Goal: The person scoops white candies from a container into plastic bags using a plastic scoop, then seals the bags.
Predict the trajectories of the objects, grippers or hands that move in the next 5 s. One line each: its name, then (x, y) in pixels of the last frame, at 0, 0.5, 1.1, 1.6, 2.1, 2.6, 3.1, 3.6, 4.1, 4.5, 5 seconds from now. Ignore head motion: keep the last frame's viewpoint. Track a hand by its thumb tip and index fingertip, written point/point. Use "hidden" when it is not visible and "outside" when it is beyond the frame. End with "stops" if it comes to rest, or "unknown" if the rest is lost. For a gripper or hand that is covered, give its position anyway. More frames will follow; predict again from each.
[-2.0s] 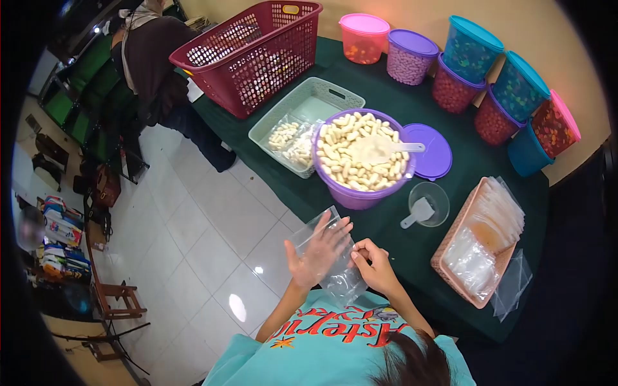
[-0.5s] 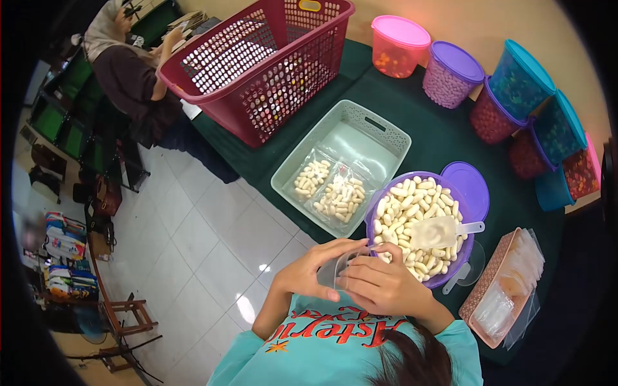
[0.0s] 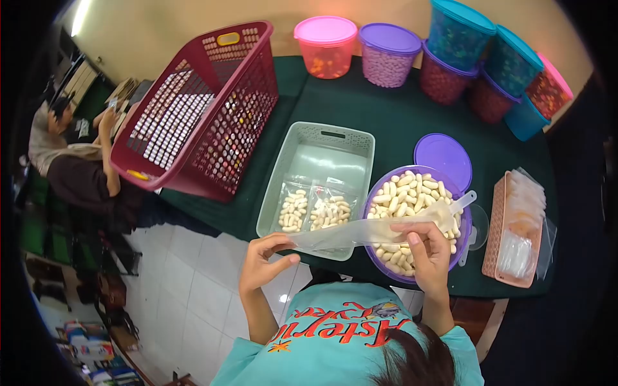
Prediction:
clear plastic zip bag: (350, 234) (321, 229) (320, 271) (343, 266) (332, 263) (343, 274) (340, 266) (314, 240) (302, 230) (292, 221) (298, 222)
large translucent plastic scoop: (439, 214) (439, 214) (439, 214) (439, 214) (435, 221) (433, 221) (439, 220) (451, 168) (421, 169) (425, 170) (436, 196)
left hand: (300, 264)/(300, 239) (275, 225)/(277, 218) (297, 286)/(342, 258) (320, 289)/(364, 256) (282, 264)/(343, 234) (301, 270)/(348, 237) (295, 259)/(346, 231) (272, 224)/(329, 204) unknown
right hand: (405, 239)/(400, 232) (367, 254)/(365, 250) (320, 295)/(320, 286) (415, 263)/(419, 250) (472, 198)/(471, 190) (467, 198)/(461, 193) (455, 213)/(459, 195) (463, 172)/(465, 161) (428, 175)/(424, 163) (429, 166)/(426, 157) (442, 188)/(441, 185)

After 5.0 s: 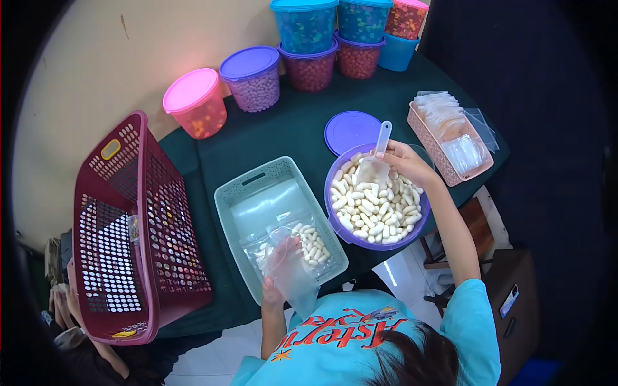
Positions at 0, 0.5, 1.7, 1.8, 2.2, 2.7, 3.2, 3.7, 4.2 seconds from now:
clear plastic zip bag: (292, 270) (309, 264) (367, 251) (365, 254) (359, 254) (357, 256) (353, 251) (355, 247) (343, 255)
large translucent plastic scoop: (375, 164) (372, 167) (382, 166) (385, 148) (401, 159) (392, 180) (381, 189) (376, 202) (378, 190)
left hand: (262, 280)/(289, 237) (328, 284)/(294, 233) (390, 252)/(344, 235) (388, 255)/(341, 240) (384, 261)/(337, 240) (378, 268)/(338, 235) (371, 268)/(339, 228) (375, 261)/(343, 227) (365, 263)/(321, 238)
right hand: (377, 155)/(374, 153) (375, 153)/(373, 155) (400, 161)/(397, 151) (399, 142)/(398, 134) (411, 150)/(413, 148) (400, 171)/(406, 169) (395, 173)/(397, 171) (390, 189)/(395, 176) (390, 183)/(396, 166)

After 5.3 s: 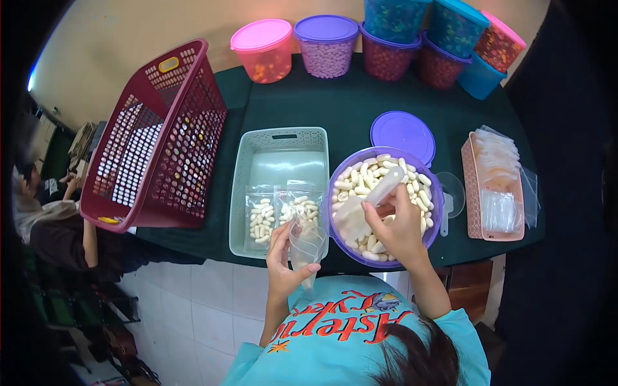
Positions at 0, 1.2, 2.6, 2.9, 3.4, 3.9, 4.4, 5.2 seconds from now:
clear plastic zip bag: (306, 250) (292, 244) (323, 259) (333, 245) (335, 241) (310, 233) (289, 255) (324, 292)
large translucent plastic scoop: (362, 209) (382, 151) (395, 187) (390, 192) (379, 196) (425, 188) (449, 227) (396, 251)
left hand: (321, 267)/(295, 222) (288, 267)/(298, 212) (339, 282)/(311, 230) (348, 270)/(321, 218) (348, 265)/(332, 211) (315, 259)/(306, 196) (239, 254)/(288, 212) (276, 298)/(312, 256)
right hand: (371, 204)/(386, 193) (389, 143)/(392, 126) (401, 179)/(408, 171) (400, 176)/(406, 173) (393, 182)/(412, 170) (439, 181)/(458, 174) (459, 226)/(474, 215) (410, 257)/(413, 245)

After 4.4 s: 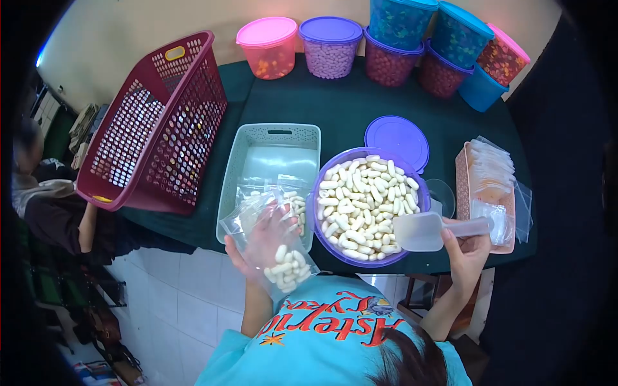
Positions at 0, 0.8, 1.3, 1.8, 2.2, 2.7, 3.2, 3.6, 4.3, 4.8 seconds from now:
clear plastic zip bag: (269, 244) (302, 286) (316, 273) (315, 273) (316, 272) (312, 271) (368, 262) (393, 264) (365, 256) (336, 252)
large translucent plastic scoop: (432, 231) (366, 246) (425, 214) (410, 238) (394, 233) (383, 220) (417, 175) (415, 170) (403, 181) (391, 177)
left hand: (221, 238)/(272, 203) (254, 287)/(294, 248) (265, 270)/(311, 231) (268, 269)/(313, 232) (268, 271)/(315, 235) (263, 264)/(311, 235) (326, 221)/(383, 218) (368, 216)/(417, 226) (341, 210)/(395, 222) (312, 205)/(369, 224)
right hand: (442, 230)/(458, 220) (389, 257)/(392, 245) (438, 219)/(455, 204) (430, 245)/(431, 242) (430, 252)/(426, 241) (431, 234)/(422, 233) (477, 162)/(462, 173) (461, 119)/(451, 139) (436, 72)/(432, 117) (423, 59)/(419, 109)

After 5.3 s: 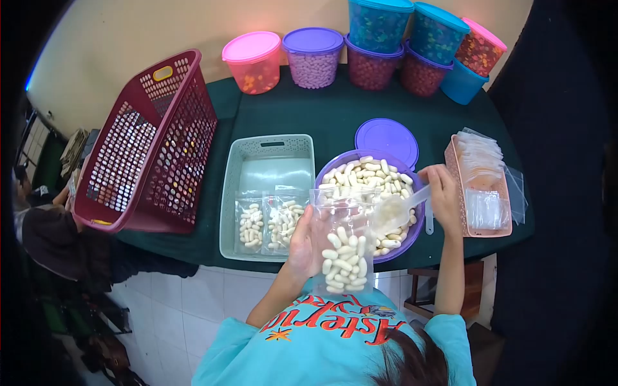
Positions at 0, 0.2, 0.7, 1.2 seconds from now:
clear plastic zip bag: (344, 243) (362, 247) (384, 250) (379, 254)
left hand: (307, 205)/(346, 202) (325, 213)/(359, 207) (338, 233)/(361, 212) (382, 269)/(375, 249)
right hand: (433, 167)/(426, 178) (423, 211)/(425, 204) (402, 265)/(405, 237) (398, 261)/(392, 240)

